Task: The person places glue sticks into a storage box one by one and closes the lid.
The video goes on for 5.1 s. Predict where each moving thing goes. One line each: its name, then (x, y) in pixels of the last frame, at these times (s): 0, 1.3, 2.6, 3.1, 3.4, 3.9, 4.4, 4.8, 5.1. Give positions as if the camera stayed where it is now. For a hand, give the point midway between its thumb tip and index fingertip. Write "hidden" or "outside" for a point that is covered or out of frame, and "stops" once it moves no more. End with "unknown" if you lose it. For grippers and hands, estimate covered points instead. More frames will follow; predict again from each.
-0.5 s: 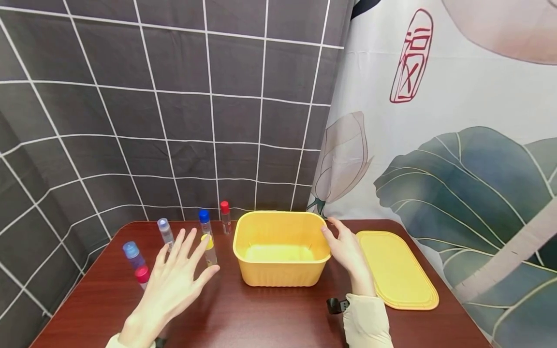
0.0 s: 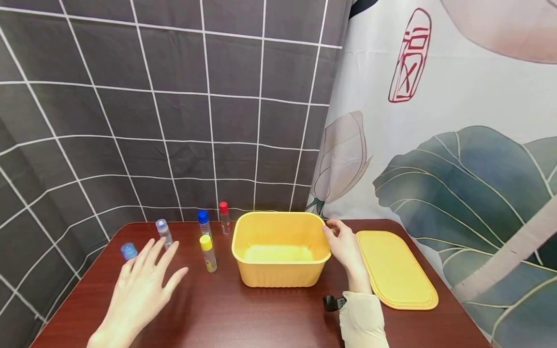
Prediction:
clear glue stick with crimson cap and red label: hidden (148, 288) (149, 282) (162, 261) (174, 245) (211, 224) (247, 219) (267, 220) (278, 222)
left hand: (184, 260) (149, 273) (149, 273) (164, 252) (176, 237) (216, 214) (255, 209) (276, 210) (288, 215)

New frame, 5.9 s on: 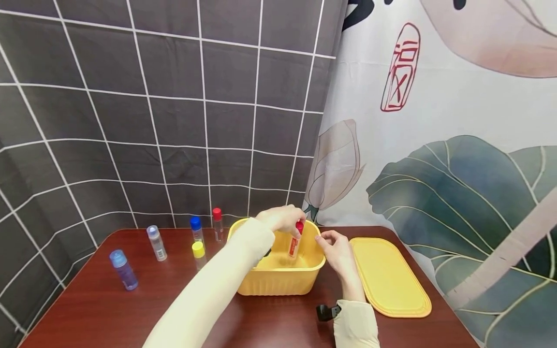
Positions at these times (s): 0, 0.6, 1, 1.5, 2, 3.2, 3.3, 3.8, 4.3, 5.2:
left hand: (303, 235) (306, 240) (306, 243) (307, 242) (305, 234) (244, 232) (235, 233) (206, 237) (201, 248) (202, 253)

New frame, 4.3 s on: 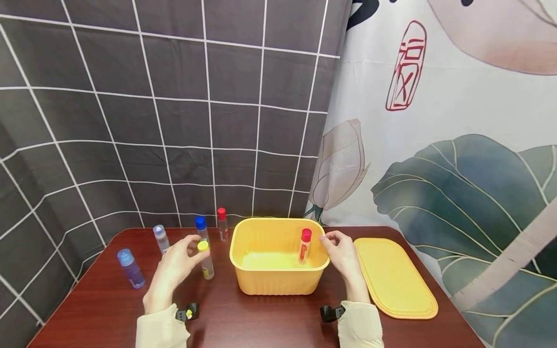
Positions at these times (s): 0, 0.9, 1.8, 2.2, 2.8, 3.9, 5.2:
clear glue stick with yellow cap: (206, 260) (206, 261) (207, 259) (207, 251) (209, 244) (230, 233) (284, 231)
left hand: (206, 247) (207, 252) (209, 249) (208, 242) (210, 234) (236, 222) (289, 223)

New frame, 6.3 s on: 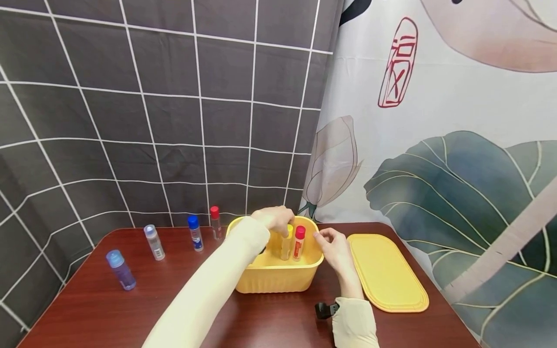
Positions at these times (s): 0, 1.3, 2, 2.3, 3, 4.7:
left hand: (290, 235) (280, 224) (246, 226) (229, 228) (191, 239) (121, 260)

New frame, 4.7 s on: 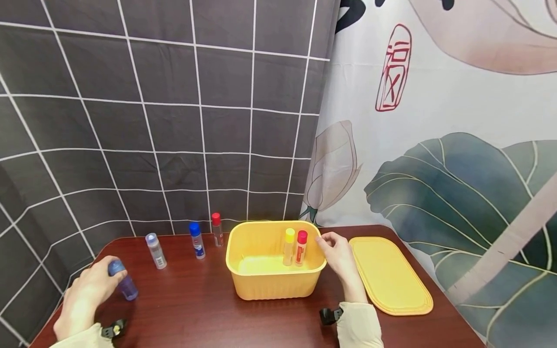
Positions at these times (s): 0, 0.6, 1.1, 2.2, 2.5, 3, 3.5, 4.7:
translucent purple glue stick with light blue cap: (124, 280) (126, 277) (132, 268) (165, 252) (178, 242) (201, 225) (235, 222) (271, 231)
left hand: (123, 268) (124, 267) (131, 259) (165, 243) (179, 232) (205, 217) (240, 213) (278, 224)

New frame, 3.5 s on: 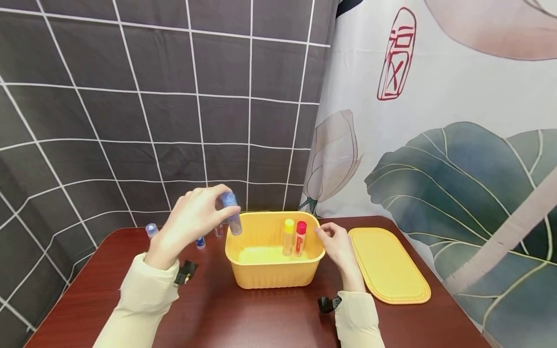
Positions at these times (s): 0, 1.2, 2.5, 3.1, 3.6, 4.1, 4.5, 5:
translucent purple glue stick with light blue cap: (232, 214) (269, 223) (278, 234) stops
left hand: (238, 205) (277, 216) (281, 228) (282, 228) (282, 222) (271, 217) (249, 221) (207, 226)

